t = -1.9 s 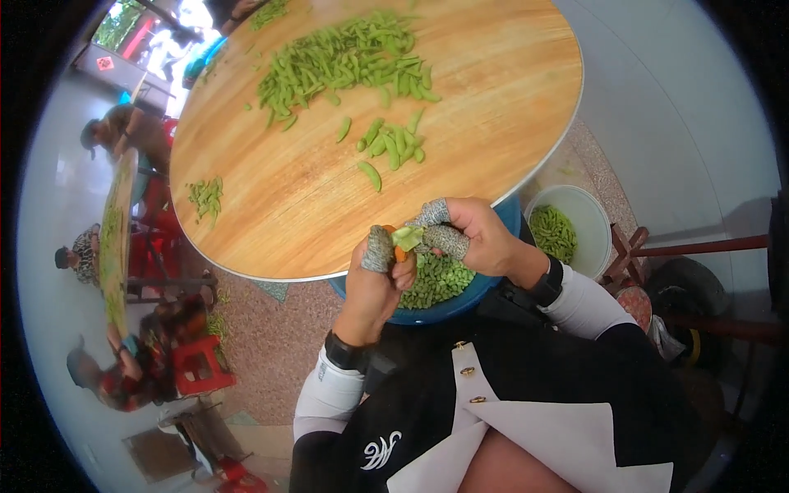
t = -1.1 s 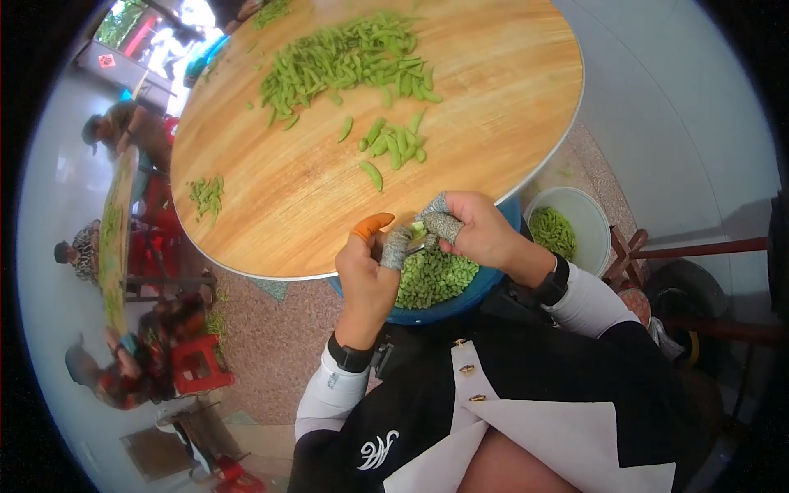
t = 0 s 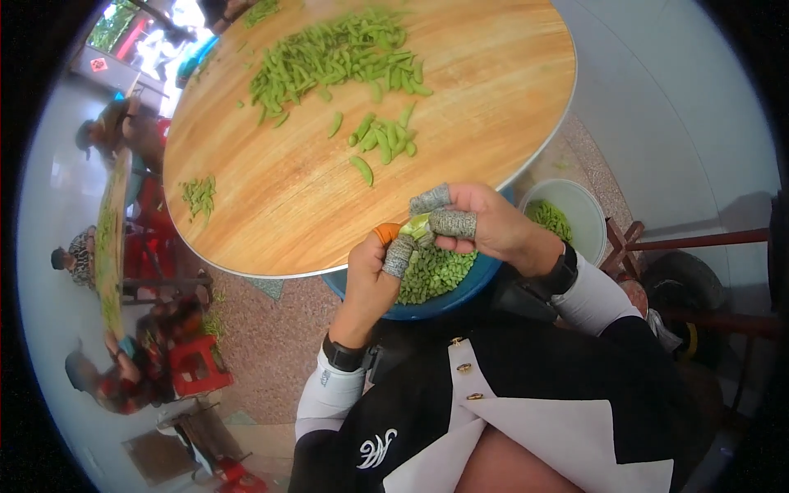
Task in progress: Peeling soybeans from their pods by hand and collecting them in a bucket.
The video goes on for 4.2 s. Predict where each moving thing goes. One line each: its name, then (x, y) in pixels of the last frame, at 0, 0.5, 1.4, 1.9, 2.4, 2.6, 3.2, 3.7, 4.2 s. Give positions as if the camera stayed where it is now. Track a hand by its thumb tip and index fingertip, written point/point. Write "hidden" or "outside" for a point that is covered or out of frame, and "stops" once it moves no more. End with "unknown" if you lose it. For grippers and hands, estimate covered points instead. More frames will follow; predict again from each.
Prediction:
split green soybean pod: (415, 227) (422, 234) (419, 241) (419, 233) (415, 231) (414, 234) (428, 235) (429, 240) (520, 211)
left hand: (412, 246)/(412, 239) (415, 249)/(418, 254) (401, 249)/(401, 236) (406, 249)/(399, 236) (408, 247)/(402, 231) (399, 244)/(397, 227) (409, 249)/(399, 227) (413, 253)/(405, 232) (398, 257)/(392, 232)
right hand: (432, 222)/(420, 220) (431, 234)/(420, 234) (427, 250)/(420, 246) (428, 242)/(419, 242) (423, 239)/(412, 239) (430, 230)/(422, 233) (434, 245)/(423, 244) (440, 252)/(425, 238) (520, 219)/(521, 207)

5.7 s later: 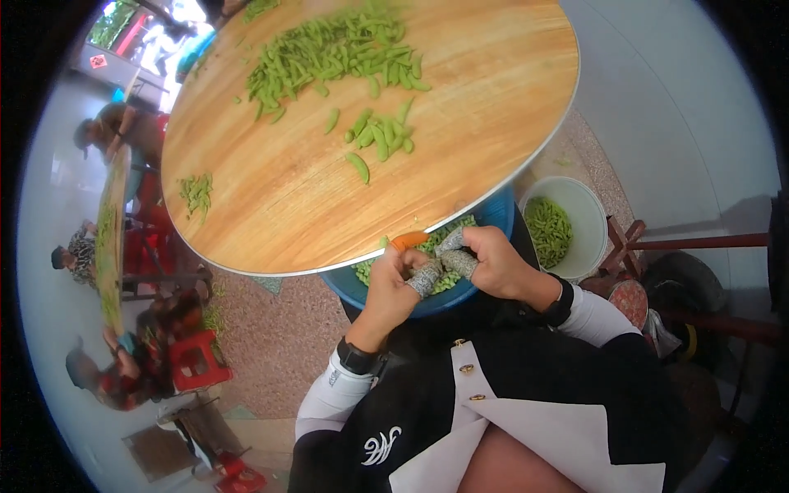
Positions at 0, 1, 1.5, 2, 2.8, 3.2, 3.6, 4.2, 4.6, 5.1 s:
curved green soybean pod: (360, 166) (360, 166) (360, 166) (364, 168) (418, 227) (424, 233) (422, 218) (415, 220) (419, 213) (418, 214)
left hand: (434, 267)/(426, 242) (384, 236)/(385, 218) (416, 256)/(394, 201) (356, 177)/(358, 158) (409, 243)/(417, 244) (413, 250)/(420, 250) (401, 261)/(404, 227) (392, 230)/(407, 250) (413, 238)/(409, 228) (416, 238)/(413, 231)
right hand: (452, 264)/(455, 259) (565, 216)/(559, 207) (536, 195)/(530, 188) (441, 221)/(437, 211) (443, 225)/(438, 230) (440, 223)/(432, 223) (438, 210)/(432, 217) (435, 215)/(423, 210) (437, 220)/(422, 221) (438, 225)/(422, 224)

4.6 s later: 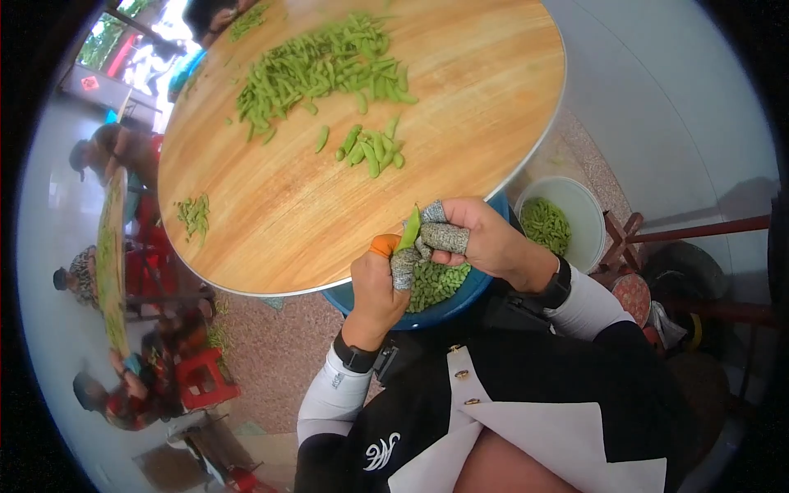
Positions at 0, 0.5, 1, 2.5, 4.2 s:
curved green soybean pod: (411, 229) (410, 230) (396, 249) (403, 240) hidden
left hand: (407, 254)/(402, 244) (410, 254)/(406, 246) (371, 236)/(398, 253) (400, 252)/(396, 241) (404, 259)/(401, 247)
right hand: (428, 235)/(414, 238) (430, 240)/(415, 240) (411, 251)/(407, 243) (413, 247)/(406, 241) (411, 257)/(409, 252)

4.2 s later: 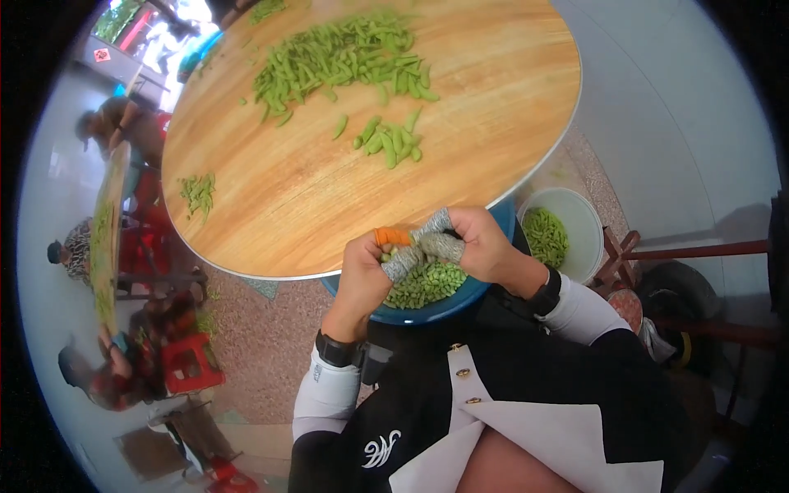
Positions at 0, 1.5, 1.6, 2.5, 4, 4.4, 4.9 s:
short green soybean pod: (340, 126) (413, 220) (417, 222) (427, 234) stops
left hand: (415, 250)/(413, 238) (406, 230)/(398, 212) (409, 233)/(403, 215) (420, 262)/(415, 246) (421, 260)/(414, 244) (415, 252)/(414, 250) (419, 260)/(413, 251)
right hand: (424, 248)/(421, 243) (428, 231)/(412, 209) (433, 231)/(417, 208) (449, 223)/(440, 231) (442, 231)/(436, 235) (439, 234)/(430, 229) (436, 231)/(428, 237)

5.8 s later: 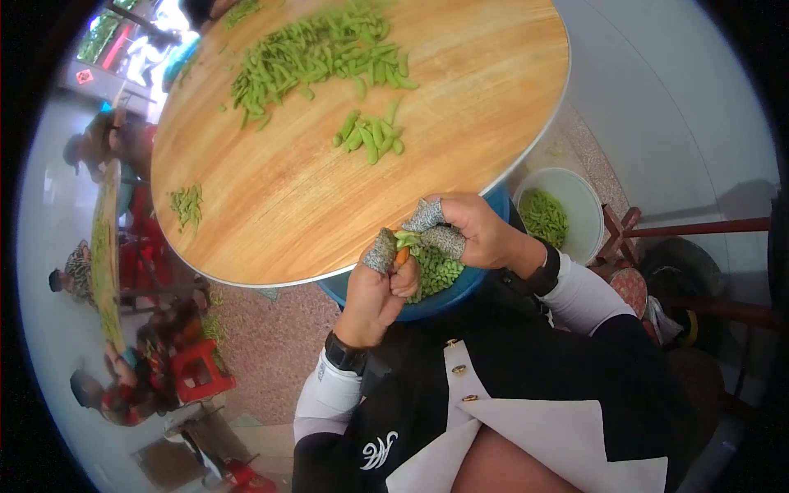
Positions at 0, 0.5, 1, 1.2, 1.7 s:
left hand: (381, 232)/(400, 258) (408, 247)/(402, 239) (390, 263)/(400, 242) (394, 253)/(382, 235) (392, 256)/(395, 242)
right hand: (423, 239)/(413, 225) (421, 234)/(421, 233) (428, 252)/(417, 244) (423, 240)/(420, 236) (435, 267)/(429, 256)

